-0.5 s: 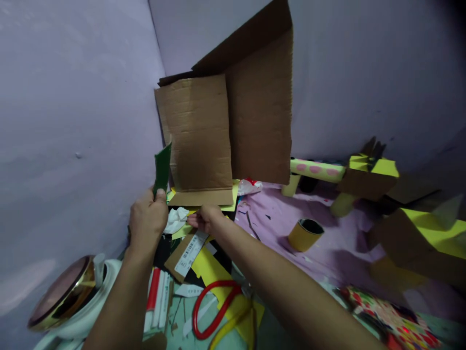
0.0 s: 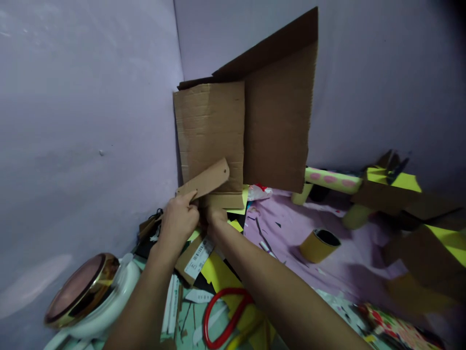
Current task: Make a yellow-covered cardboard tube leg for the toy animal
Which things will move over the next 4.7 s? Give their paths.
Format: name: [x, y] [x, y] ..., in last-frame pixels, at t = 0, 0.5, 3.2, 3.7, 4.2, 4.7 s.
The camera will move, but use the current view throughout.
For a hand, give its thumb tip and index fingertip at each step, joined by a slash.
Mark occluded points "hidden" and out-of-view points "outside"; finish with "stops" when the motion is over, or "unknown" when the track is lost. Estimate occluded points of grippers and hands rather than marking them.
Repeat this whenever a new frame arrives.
flat brown cardboard piece: [204, 182] [208, 194] [213, 198] stops
large yellow paper sheet: hidden hidden hidden outside outside [305, 343]
left hand: [192, 204]/[197, 192] [207, 206]/[203, 198] unknown
right hand: [203, 202]/[203, 204] [214, 208]/[215, 208] [299, 245]/[296, 229] outside outside unknown

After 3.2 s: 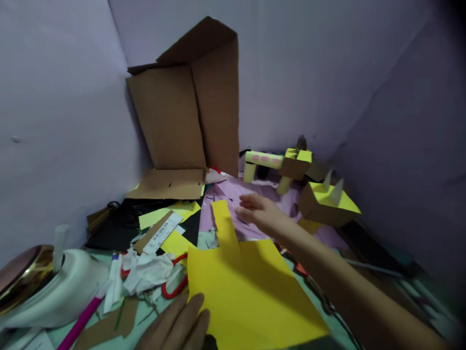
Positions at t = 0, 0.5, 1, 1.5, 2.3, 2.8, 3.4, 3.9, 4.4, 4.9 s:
large yellow paper sheet: hidden [241, 303] [239, 284] [239, 275] [243, 277] [251, 300] [248, 320] [245, 287] [251, 303] [266, 332]
brown cardboard tube: hidden [203, 346] [235, 321] [203, 314] [200, 305] [207, 339] [249, 290] [255, 312] [262, 326] outside
right hand: [236, 209]/[236, 199] [314, 349]/[282, 308] [303, 308]/[282, 292] outside unknown

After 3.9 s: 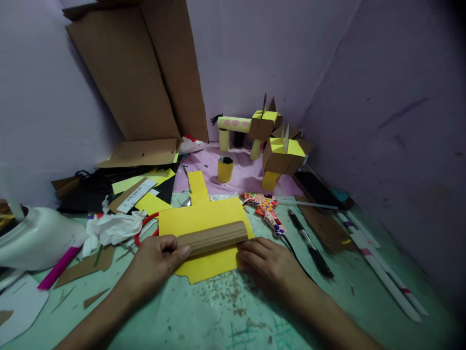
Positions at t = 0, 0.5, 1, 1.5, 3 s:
large yellow paper sheet: [206, 226] [207, 232] [217, 249] [217, 249] [218, 272]
brown cardboard tube: [211, 239] [216, 247] [225, 274] [224, 275] [158, 231]
left hand: [191, 247]/[174, 261] [193, 259]/[177, 276] [199, 286]/[181, 301] [207, 310]/[212, 266] [159, 244]/[150, 222]
right hand: [241, 262]/[235, 260] [250, 275]/[237, 277] [262, 289]/[252, 292] [257, 284]/[252, 289] [267, 237]/[266, 236]

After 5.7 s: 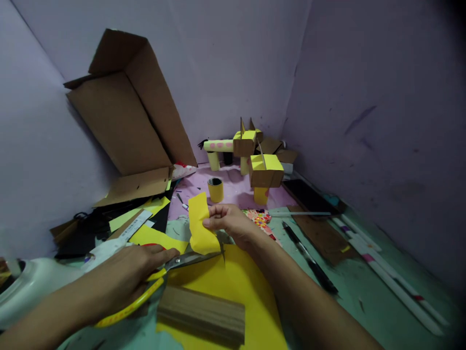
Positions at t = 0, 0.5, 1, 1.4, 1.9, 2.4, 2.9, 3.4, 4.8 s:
large yellow paper sheet: [226, 287] [226, 287] [226, 287] [226, 287] [226, 287] [221, 299] [235, 283] [189, 342] [189, 342]
brown cardboard tube: [202, 313] [202, 313] [202, 313] [202, 313] [208, 310] [164, 260] [160, 243] [174, 271] [208, 286]
red and yellow scissors: hidden [160, 278] [128, 297] [127, 246] [126, 253] stops
yellow paper strip: [201, 224] [205, 204] [143, 232] stops
right hand: [202, 226]/[207, 220] [207, 210]/[211, 207] [140, 204]/[143, 200] [202, 215]/[198, 215] [284, 299]/[281, 303] [260, 285]/[270, 295] [270, 292]/[285, 311] [263, 348]/[257, 349] [279, 266]/[303, 299]

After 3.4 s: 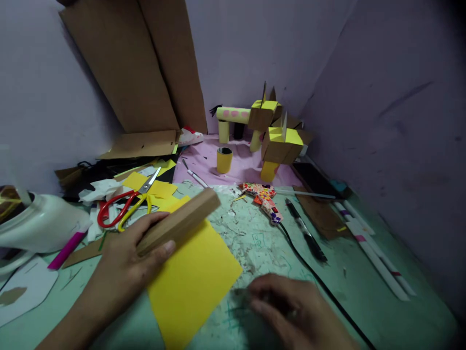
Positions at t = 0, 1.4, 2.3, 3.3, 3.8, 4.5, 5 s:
large yellow paper sheet: [191, 277] [191, 277] [211, 250] [221, 247] [225, 247] [228, 239] [228, 239]
brown cardboard tube: [178, 224] [208, 241] [193, 183] [185, 181] [179, 180] [234, 269] [228, 273]
left hand: [172, 234]/[167, 215] [197, 254]/[194, 234] [194, 192]/[190, 185] unknown
right hand: [257, 289]/[250, 289] [279, 231]/[296, 258] [233, 282]/[227, 286] unknown

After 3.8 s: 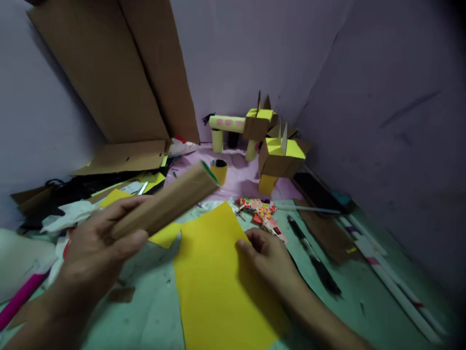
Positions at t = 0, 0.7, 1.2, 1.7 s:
large yellow paper sheet: [222, 282] [226, 270] [226, 270] [224, 266]
brown cardboard tube: [166, 204] [236, 321] [229, 335] [229, 336]
left hand: [153, 227]/[152, 203] [214, 338]/[219, 301] outside outside
right hand: [238, 242]/[239, 249] [294, 333]/[283, 284] [274, 334]/[258, 317] outside/[255, 320]

